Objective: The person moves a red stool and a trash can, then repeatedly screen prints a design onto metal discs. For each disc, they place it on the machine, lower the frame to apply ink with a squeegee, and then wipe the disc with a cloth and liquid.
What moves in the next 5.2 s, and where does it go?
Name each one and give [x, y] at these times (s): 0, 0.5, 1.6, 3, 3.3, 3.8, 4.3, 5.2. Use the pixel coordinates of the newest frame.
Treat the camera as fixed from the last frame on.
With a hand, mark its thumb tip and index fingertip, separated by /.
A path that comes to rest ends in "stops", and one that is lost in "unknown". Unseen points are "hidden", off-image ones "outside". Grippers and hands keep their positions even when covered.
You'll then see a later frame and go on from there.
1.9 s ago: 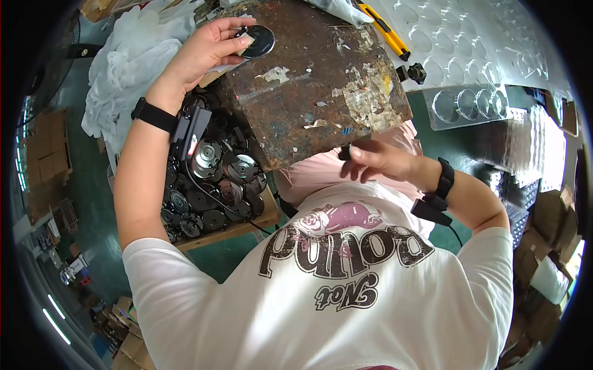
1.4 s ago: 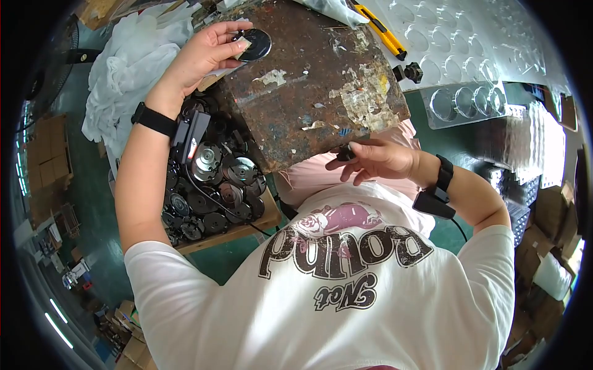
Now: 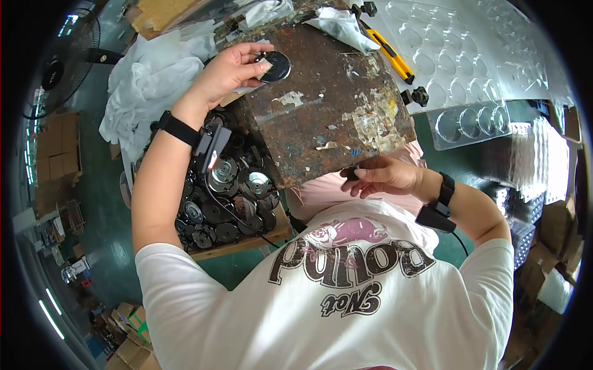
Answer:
round metal disc with tape: [271, 67] [271, 66] [273, 66] [260, 55] [258, 59] [256, 60] [255, 56] [249, 61]
ink-stained white wiping cloth: [343, 28] [343, 28] [343, 28] [343, 28] [343, 28] [314, 44] [272, 61] hidden
wooden screen printing frame: [167, 13] [167, 13] [167, 13] [167, 13] [167, 13] [167, 13] [167, 13] [290, 13]
left hand: [268, 65]/[274, 50] [269, 65]/[274, 51] [268, 66]/[275, 50] [258, 62]/[247, 39] [251, 67]/[248, 47] [250, 72]/[247, 52] [246, 71]/[241, 50] [225, 81]/[219, 50]
right hand: [360, 169]/[346, 172] [359, 170]/[344, 173] [361, 171]/[350, 171] [413, 78]/[403, 78] [343, 22]/[338, 8] [292, 35]/[276, 20] [287, 66]/[270, 63] outside

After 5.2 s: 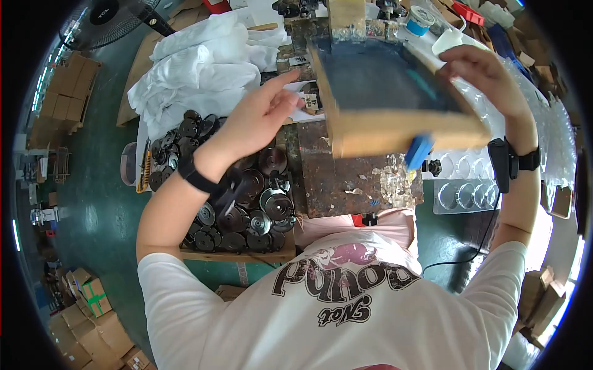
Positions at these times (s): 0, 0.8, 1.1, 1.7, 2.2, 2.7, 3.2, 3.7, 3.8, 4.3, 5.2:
round metal disc with tape: [311, 95] [311, 95] [311, 95] [311, 95] [349, 113] [369, 165] [377, 185] [378, 181] [376, 178] [391, 197] [390, 194]
wooden screen printing frame: [391, 92] [361, 107] [376, 106] [415, 63] stops
wooden squeegee: [347, 18] [354, 111] [353, 33] hidden hidden hidden hidden hidden hidden hidden hidden
left hand: [306, 114]/[304, 81] [323, 156]/[313, 106] [324, 147]/[323, 103] [306, 99]/[304, 77] [354, 105]/[353, 97] [382, 162]/[381, 143] [393, 188]/[396, 160] [387, 180]/[390, 156] [385, 179]/[389, 156] [400, 198]/[407, 169] [401, 196]/[406, 168]
right hand: [458, 62]/[440, 48] [369, 109]/[359, 92] [384, 31]/[378, 15] [460, 112]/[454, 104] [406, 128]/[395, 120] [404, 171]/[390, 169] [413, 191]/[399, 185] [404, 219]/[397, 217] [391, 227]/[387, 224] [375, 220]/[367, 221] [373, 220]/[365, 219]

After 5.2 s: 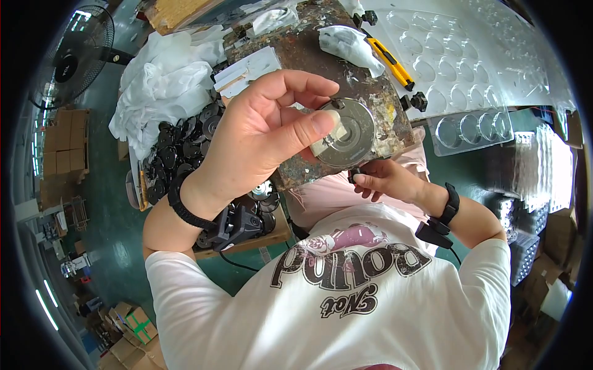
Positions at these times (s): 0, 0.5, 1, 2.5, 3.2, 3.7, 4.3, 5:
round metal disc with tape: [342, 132] [341, 125] [337, 122] [280, 246] [211, 189] [265, 210] [269, 205] [274, 199]
left hand: [331, 121]/[334, 88] [326, 114]/[328, 82] [321, 111]/[324, 83] [239, 252]/[236, 220] [197, 179]/[202, 153] [232, 210]/[236, 182] unknown
right hand: [358, 178]/[354, 180] [366, 169]/[344, 183] [358, 175]/[350, 175] [356, 173]/[349, 182] [370, 164]/[351, 180] [368, 168]/[356, 182] [367, 166]/[354, 185] [367, 173]/[356, 185]

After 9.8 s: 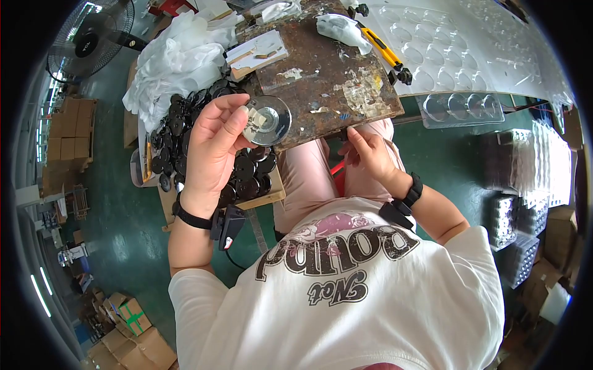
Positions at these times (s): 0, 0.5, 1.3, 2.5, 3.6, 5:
round metal disc with tape: [266, 120] [262, 117] [241, 84] [271, 49] [275, 49] [268, 50]
ink-stained white wiping cloth: [343, 31] [343, 31] [343, 31] [343, 31] [291, 53] hidden
wooden screen printing frame: outside outside outside outside outside [302, 34]
wooden squeegee: hidden hidden hidden outside outside [286, 37]
left hand: [240, 113]/[246, 97] [238, 109]/[246, 94] [216, 86]/[229, 70] [260, 49]/[260, 33] [262, 52]/[258, 35] [275, 78]/[259, 50]
right hand: [351, 130]/[345, 142] [359, 128]/[344, 144] [358, 130]/[344, 140] [360, 8]/[356, 5] [301, 45]/[284, 43] [293, 29]/[279, 22]

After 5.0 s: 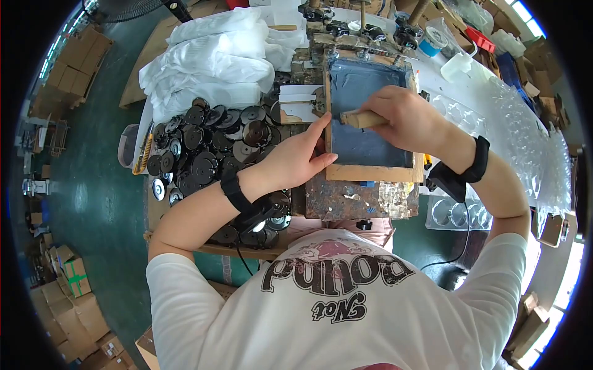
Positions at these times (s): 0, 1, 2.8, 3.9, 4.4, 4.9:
round metal disc with tape: [319, 98] [319, 98] [374, 180] [346, 154] [326, 151] [309, 109]
wooden screen printing frame: [372, 116] [351, 43] stops
left hand: [334, 159]/[327, 115] [315, 105]/[314, 86] unknown
right hand: [376, 119]/[367, 102] [464, 142]/[459, 135] [432, 206]/[424, 204] [364, 231]/[365, 232] [370, 222]/[357, 222] [377, 227]/[361, 234]

